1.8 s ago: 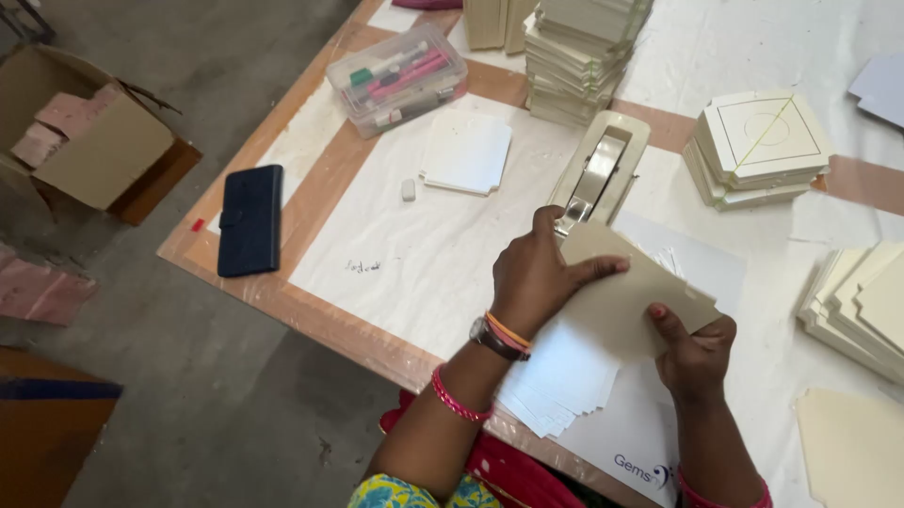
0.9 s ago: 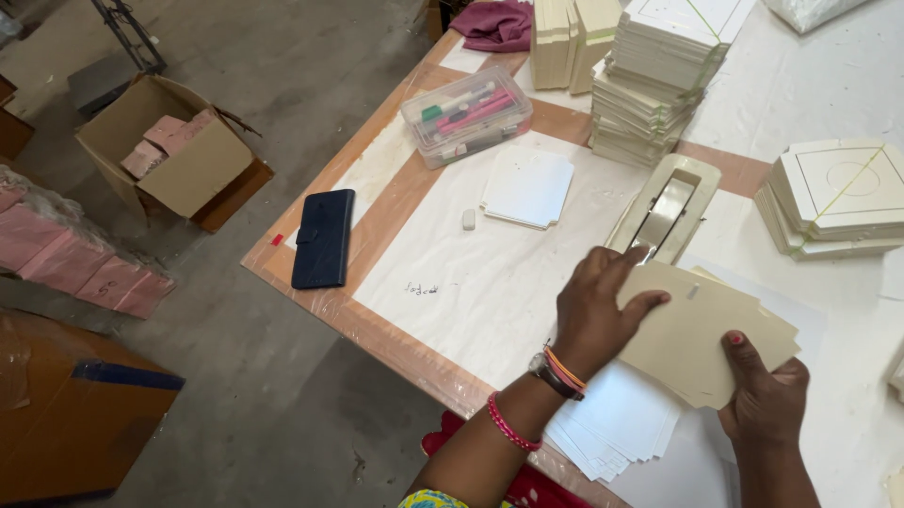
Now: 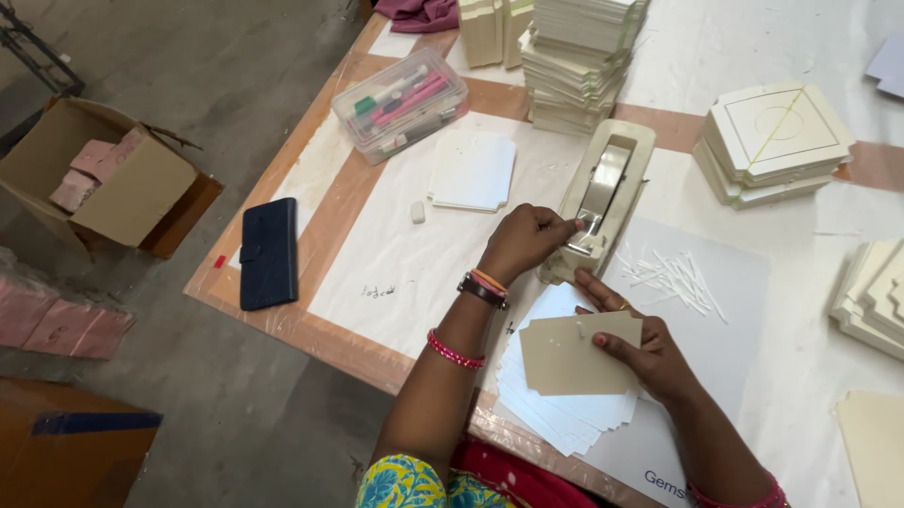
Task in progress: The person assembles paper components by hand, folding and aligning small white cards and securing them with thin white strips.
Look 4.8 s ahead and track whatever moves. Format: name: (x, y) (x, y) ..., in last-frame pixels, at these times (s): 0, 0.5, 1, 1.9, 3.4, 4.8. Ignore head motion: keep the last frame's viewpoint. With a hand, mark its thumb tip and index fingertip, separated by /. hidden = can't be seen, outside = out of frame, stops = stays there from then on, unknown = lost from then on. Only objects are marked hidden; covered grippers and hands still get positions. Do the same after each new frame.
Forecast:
cream notched card: (579, 354) (578, 357) (577, 353) (642, 315) (651, 316) hidden
left hand: (576, 222)/(561, 233) (585, 231)/(576, 215) (577, 245)/(560, 224) (558, 255)/(564, 227) (657, 309)/(594, 240) (582, 342)/(551, 292)
right hand: (597, 335)/(577, 318) (595, 340)/(577, 315) (592, 336)/(575, 316) (677, 304)/(665, 296) (665, 315)/(654, 316) (679, 442)/(711, 403)

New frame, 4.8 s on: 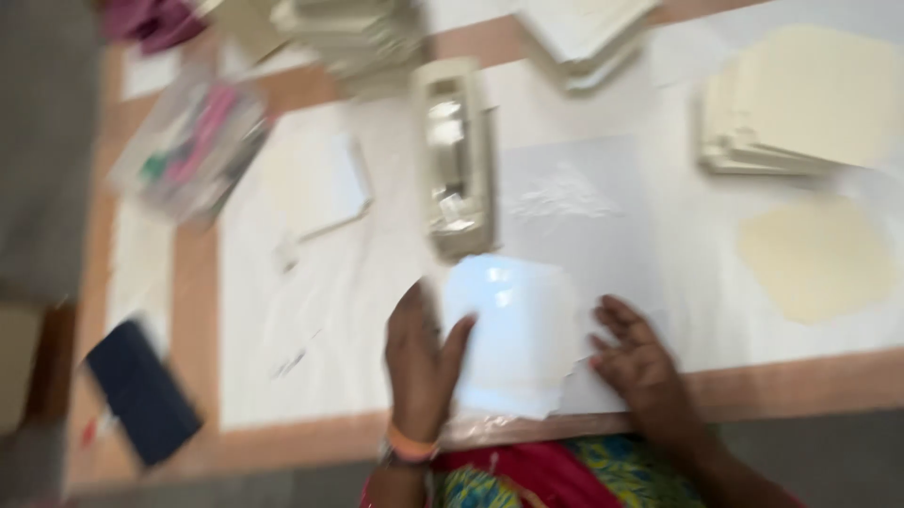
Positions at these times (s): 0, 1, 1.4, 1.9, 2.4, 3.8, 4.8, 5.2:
thick stack of cream notched cards: (508, 336) (527, 338) (515, 341) (515, 341) (515, 341) (511, 371) (668, 274) (665, 443)
left hand: (471, 320)/(421, 287) (496, 354)/(449, 303) (415, 298)/(368, 265) (341, 199)/(269, 193) (304, 186)/(282, 174) (495, 400)/(464, 345) (494, 395)/(439, 306) (486, 389)/(473, 354)
right hand: (595, 357)/(607, 301) (595, 327)/(591, 292) (622, 318)/(623, 278) (608, 331)/(601, 298) (591, 343)/(586, 303) (559, 405)/(589, 316) (701, 307)/(698, 293) (688, 430)/(662, 394)

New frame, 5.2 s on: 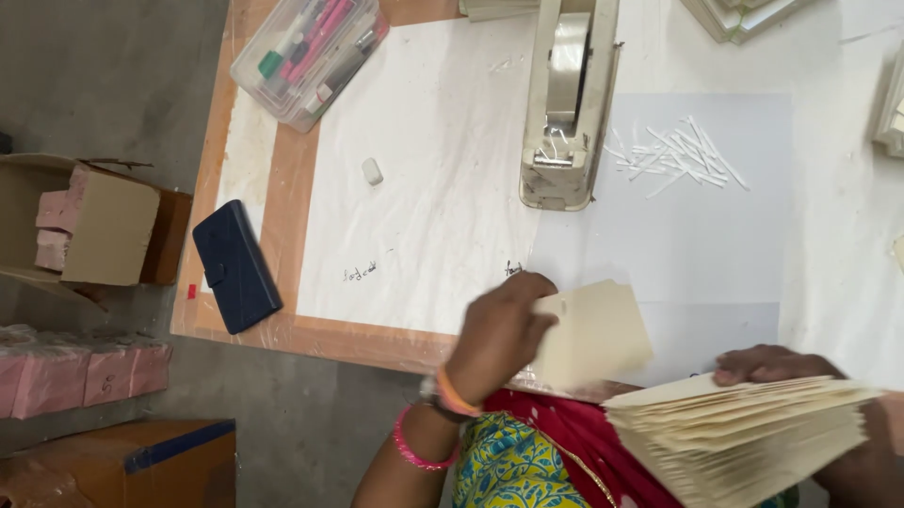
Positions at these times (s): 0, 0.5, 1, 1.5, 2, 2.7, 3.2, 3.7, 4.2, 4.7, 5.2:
thick stack of cream notched cards: (742, 430) (653, 339) (673, 341) (655, 350) (650, 362) (657, 350) (665, 364) (663, 295) (671, 267) (700, 269) (708, 274)
left hand: (555, 327)/(548, 290) (609, 304)/(619, 284) (650, 418)/(667, 294) (628, 402)/(577, 259) (617, 387)/(585, 274) (668, 393)/(695, 303) (648, 351)/(668, 311) (649, 324)/(616, 216) (666, 305)/(602, 189) (662, 321)/(701, 214) (660, 330)/(640, 243)
right hand: (777, 423)/(753, 379) (661, 361)/(716, 299) (656, 384)/(722, 292) (672, 388)/(729, 303) (688, 416)/(729, 303) (661, 393)/(685, 297) (635, 380)/(655, 323) (683, 320)/(718, 261) (701, 299)/(738, 244) (701, 300)/(748, 238) (791, 295)/(779, 268)

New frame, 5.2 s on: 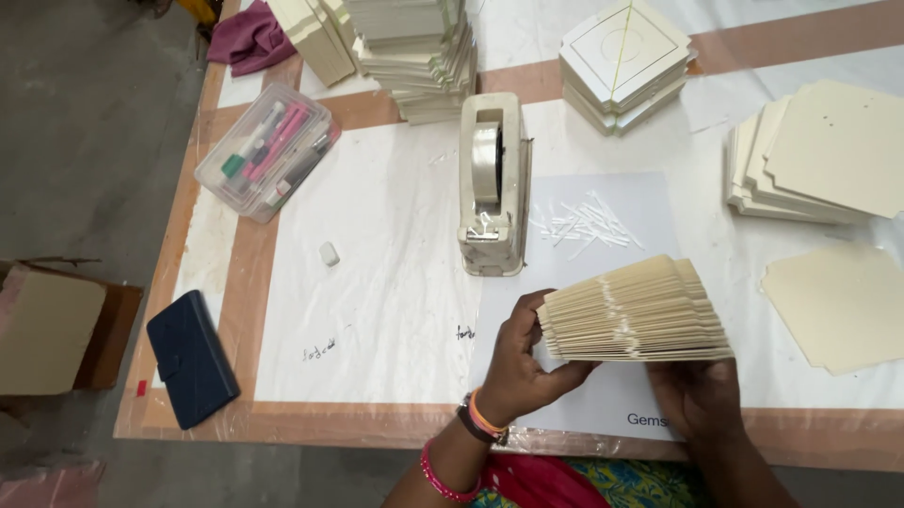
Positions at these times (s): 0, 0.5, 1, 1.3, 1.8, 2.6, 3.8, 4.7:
thick stack of cream notched cards: (633, 316) (615, 322) (625, 288) (616, 280) (597, 282) stops
left hand: (594, 366)/(569, 291) (578, 343)/(575, 242) (588, 322)/(593, 247) (586, 314)/(589, 230) (571, 312)/(577, 237) (574, 305)/(582, 271) (589, 330)/(584, 285) (600, 343)/(588, 298)
right hand: (702, 331)/(691, 309) (625, 365)/(671, 288) (636, 327)/(651, 238) (620, 329)/(607, 250) (580, 330)/(594, 248) (600, 323)/(584, 263) (604, 314)/(584, 257) (600, 315)/(581, 260)

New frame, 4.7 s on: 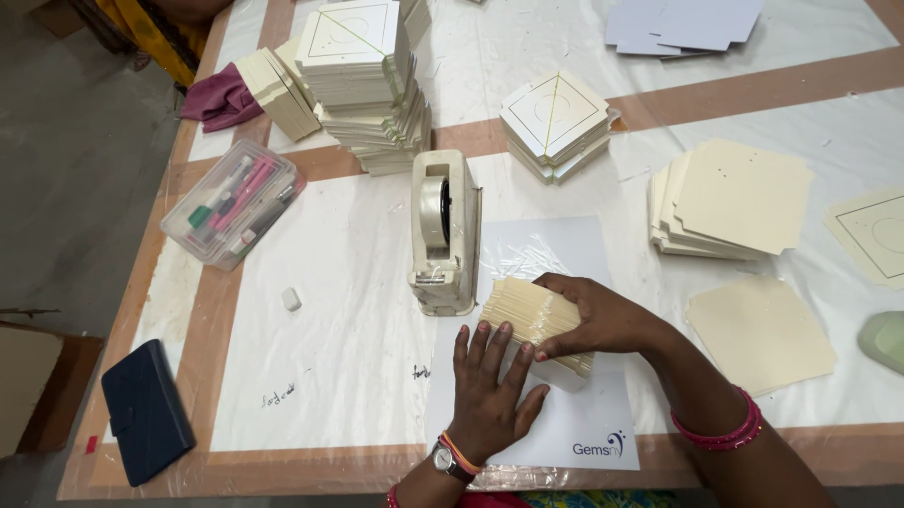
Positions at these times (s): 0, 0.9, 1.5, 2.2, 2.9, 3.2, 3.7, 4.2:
left hand: (544, 386)/(528, 343) (542, 389)/(530, 353) (538, 389)/(529, 378) (502, 364)/(515, 351) (513, 371)/(514, 349) (519, 368)/(519, 329) stops
right hand: (538, 358)/(524, 306) (539, 346)/(534, 292) (548, 361)/(538, 304) stops

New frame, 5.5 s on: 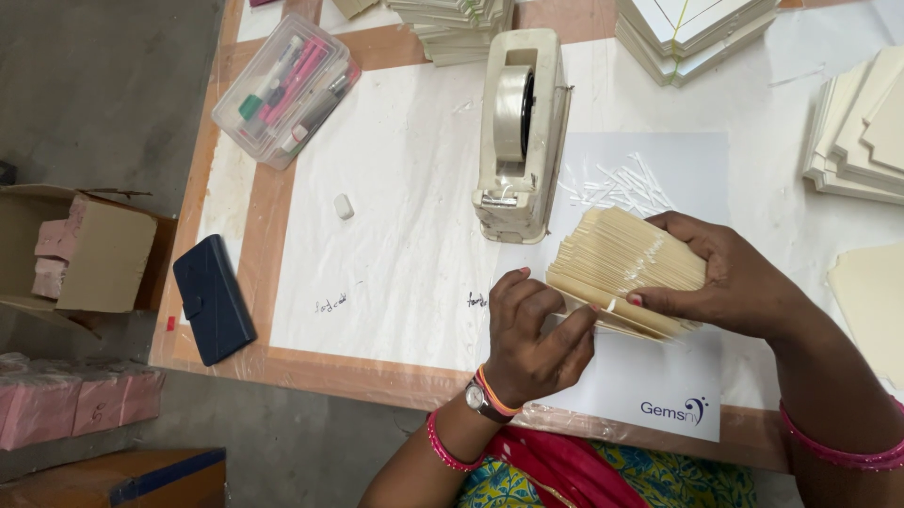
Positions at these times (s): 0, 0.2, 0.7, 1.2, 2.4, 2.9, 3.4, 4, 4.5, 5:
thin bunch of cream notched cards: hidden hidden hidden hidden (575, 339) (457, 244) stops
left hand: (588, 326)/(594, 308) (585, 328)/(591, 312) (583, 324)/(591, 312) (576, 336)/(584, 320) (518, 348)/(517, 342) (425, 286)/(416, 270) (601, 323)/(609, 309) (597, 318)/(587, 283) (606, 326)/(601, 299) (598, 322)/(595, 294)
right hand: (638, 299)/(629, 241) (638, 302)/(628, 242) (634, 310)/(624, 248) (632, 297)/(635, 244) (641, 283)/(644, 245) (637, 290)/(646, 247) (630, 297)/(640, 249) (638, 308)/(636, 251) stops

